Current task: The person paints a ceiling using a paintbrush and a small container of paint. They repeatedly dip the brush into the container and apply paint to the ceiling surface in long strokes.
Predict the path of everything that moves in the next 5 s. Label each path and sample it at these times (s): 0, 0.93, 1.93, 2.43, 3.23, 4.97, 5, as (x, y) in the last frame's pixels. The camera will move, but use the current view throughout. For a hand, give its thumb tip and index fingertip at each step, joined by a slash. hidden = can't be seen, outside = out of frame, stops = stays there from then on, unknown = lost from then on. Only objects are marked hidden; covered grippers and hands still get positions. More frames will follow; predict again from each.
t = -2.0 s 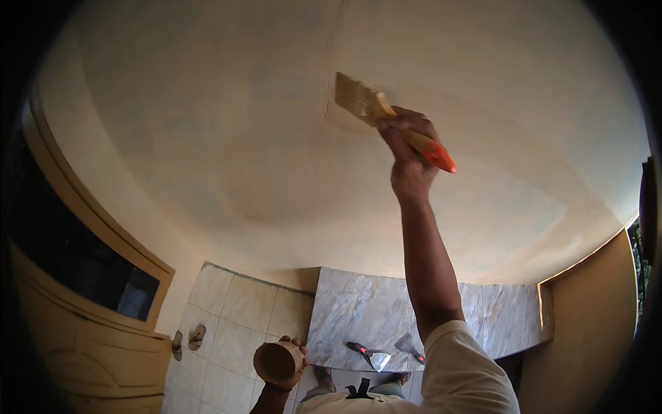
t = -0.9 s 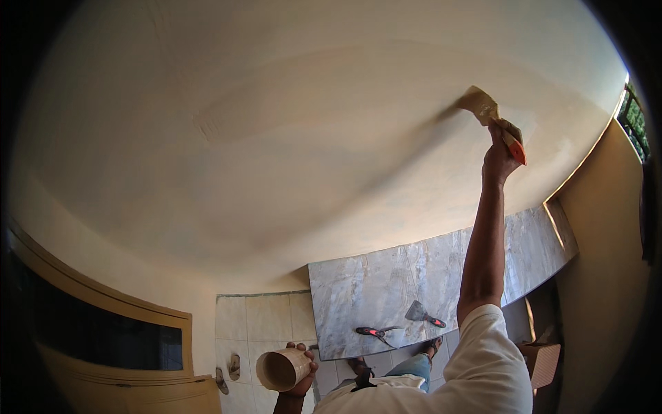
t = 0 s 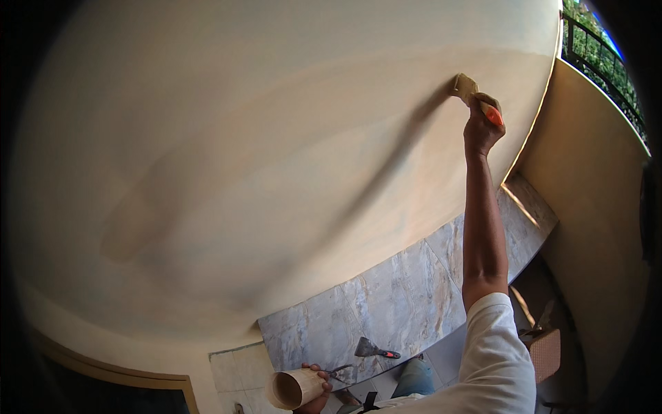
paintbrush with orange-tipped handle: (475, 97) (387, 145) (362, 154) (349, 157) (326, 164) (267, 224) (276, 206)
small round paint container: (293, 388) (319, 381) (291, 395) (275, 405) (256, 408) (250, 407) (250, 407)
left hand: (287, 378)/(304, 366) (317, 369)/(332, 358) (281, 379)/(299, 370) (269, 395)/(284, 384) (250, 397)/(263, 388) (245, 395)/(257, 387) (245, 395)/(257, 387)
right hand: (471, 96)/(474, 95) (382, 159)/(385, 154) (359, 161)/(363, 158) (346, 164)/(342, 161) (327, 163)/(330, 161) (273, 227)/(271, 226) (282, 214)/(281, 212)

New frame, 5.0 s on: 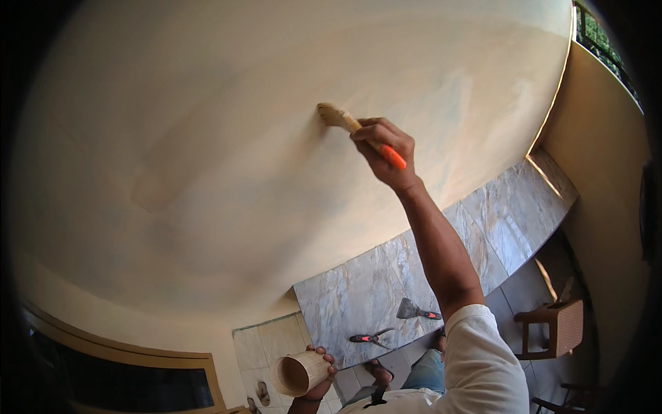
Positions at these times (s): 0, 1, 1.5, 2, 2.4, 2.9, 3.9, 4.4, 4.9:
paintbrush with orange-tipped handle: (357, 129) (495, 82) (468, 87) (485, 81) (455, 92) (288, 165) (282, 346) (268, 361) (273, 358)
small round paint container: (299, 374) (341, 370) (367, 348) (369, 360) (349, 368) (312, 381) (290, 348) (292, 352) (293, 353)
left hand: (293, 360)/(308, 349) (334, 357)/(349, 344) (362, 335)/(377, 322) (364, 344)/(381, 330) (343, 355)/(361, 342) (303, 369)/(319, 355) (269, 347)/(276, 338) stops
right hand: (361, 138)/(363, 133) (487, 81)/(489, 81) (461, 93)/(465, 90) (477, 86)/(479, 84) (451, 97)/(454, 95) (301, 164)/(299, 163) (284, 350)/(285, 332) (271, 364)/(264, 359) (273, 362)/(272, 356)

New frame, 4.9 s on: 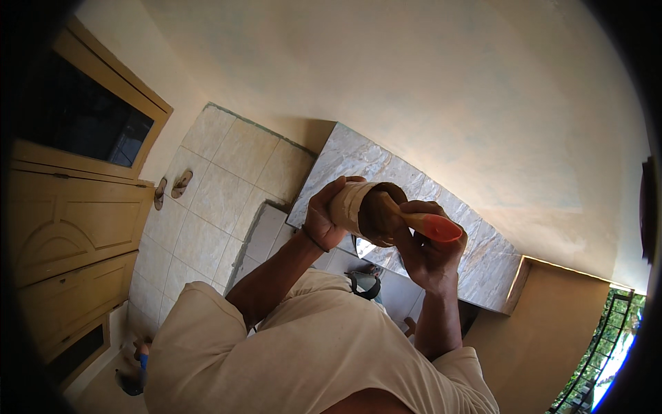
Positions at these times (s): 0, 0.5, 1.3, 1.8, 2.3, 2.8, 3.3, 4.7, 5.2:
paintbrush with orange-tipped handle: (401, 218) (433, 219) (443, 225) (448, 221) (559, 159) (556, 148) (578, 184) (585, 228) (578, 189)
small round paint container: (365, 210) (361, 206) (361, 207) (366, 205) (336, 227) (332, 231) (323, 228) (403, 241) (423, 241)
left hand: (338, 178)/(361, 179) (338, 174)/(360, 176) (340, 178)/(365, 181) (347, 182)/(374, 182) (329, 210)/(356, 208) (332, 213)/(355, 209) (322, 209)/(348, 204) (407, 225)/(421, 225) (427, 225)/(439, 227)
right hand: (393, 221)/(402, 214) (434, 223)/(445, 213) (453, 225)/(453, 221) (462, 224)/(458, 219) (556, 163)/(559, 162) (545, 143)/(554, 142) (573, 178)/(577, 179) (583, 224)/(585, 225) (575, 192)/(580, 195)

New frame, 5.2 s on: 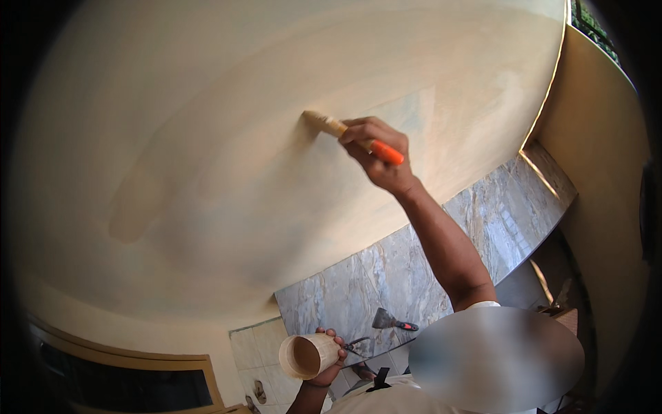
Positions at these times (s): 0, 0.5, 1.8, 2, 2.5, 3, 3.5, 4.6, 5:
paintbrush with orange-tipped handle: (346, 134) (345, 110) (238, 200) (174, 263) (219, 213) (196, 222) (228, 335) (223, 380) (228, 380)
small round paint container: (308, 355) (311, 363) (260, 389) (258, 392) (254, 397) (252, 400) (255, 379) (260, 368) (260, 369)
left hand: (302, 343)/(319, 331) (300, 354)/(319, 340) (250, 381)/(260, 371) (246, 384)/(257, 374) (244, 390)/(253, 379) (241, 391)/(249, 380) (241, 378)/(250, 366) (240, 359)/(248, 354) (241, 359)/(249, 354)
right hand: (355, 136)/(356, 130) (339, 122)/(335, 114) (236, 206)/(226, 207) (183, 269)/(175, 272) (218, 218)/(209, 218) (199, 224)/(195, 224) (225, 333)/(232, 325) (227, 383)/(221, 381) (231, 383)/(226, 380)

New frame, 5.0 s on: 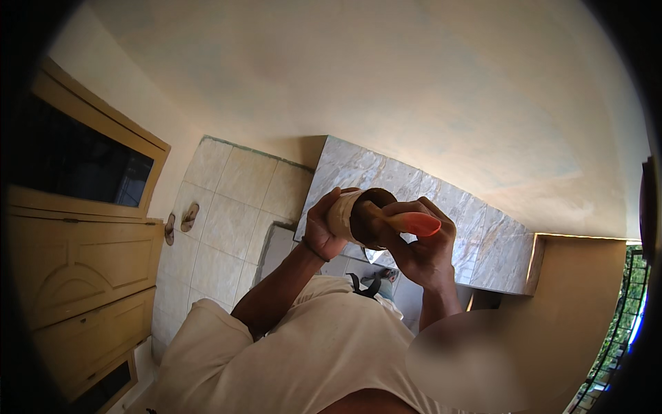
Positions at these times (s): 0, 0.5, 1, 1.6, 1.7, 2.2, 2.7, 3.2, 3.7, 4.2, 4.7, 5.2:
paintbrush with orange-tipped handle: (385, 218) (427, 214) (455, 229) (432, 234) (417, 227) (432, 142) (432, 30) (354, 26) (409, 10) (380, 13) (360, 42) outside
small round paint container: (360, 216) (355, 213) (390, 235) (372, 235) (359, 226) (292, 181) (247, 193) (240, 186) (249, 185) (244, 182) (243, 180) (238, 184)
left hand: (334, 188)/(358, 189) (333, 187)/(357, 187) (366, 205)/(386, 208) (357, 205)/(379, 211) (346, 198)/(367, 205) (274, 166)/(303, 164) (240, 181)/(263, 177) (235, 172)/(256, 168) (242, 171)/(263, 168) (235, 170)/(257, 164) (228, 170)/(254, 163) (227, 173)/(251, 166)
right hand: (380, 224)/(390, 217) (427, 214)/(438, 207) (464, 227)/(466, 226) (445, 230)/(446, 226) (431, 226)/(429, 223) (442, 150)/(441, 138) (433, 33)/(444, 34) (353, 27)/(353, 20) (415, 18)/(424, 14) (377, 21)/(376, 13) (357, 54)/(354, 46) outside

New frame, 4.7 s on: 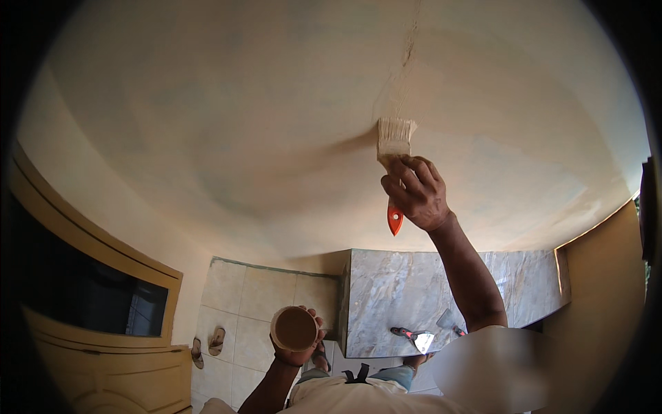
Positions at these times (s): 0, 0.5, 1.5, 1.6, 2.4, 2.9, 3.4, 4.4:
paintbrush with orange-tipped handle: (395, 171) (500, 109) (419, 148) (424, 146) (518, 166) (432, 115) (491, 62) (468, 59)
small round paint container: (295, 329) (290, 333) (294, 339) (296, 339) (303, 339) (307, 335) (294, 336) (288, 334)
left hand: (277, 322)/(301, 309) (274, 323)/(298, 312) (284, 326)/(306, 317) (285, 326)/(307, 317) (293, 327)/(316, 319) (295, 327)/(318, 318) (279, 326)/(302, 319) (273, 324)/(295, 318)
right hand: (394, 184)/(392, 179) (482, 107)/(488, 104) (411, 154)/(419, 150) (425, 152)/(433, 148) (508, 165)/(514, 165) (437, 119)/(446, 118) (495, 66)/(503, 66) (472, 60)/(482, 60)

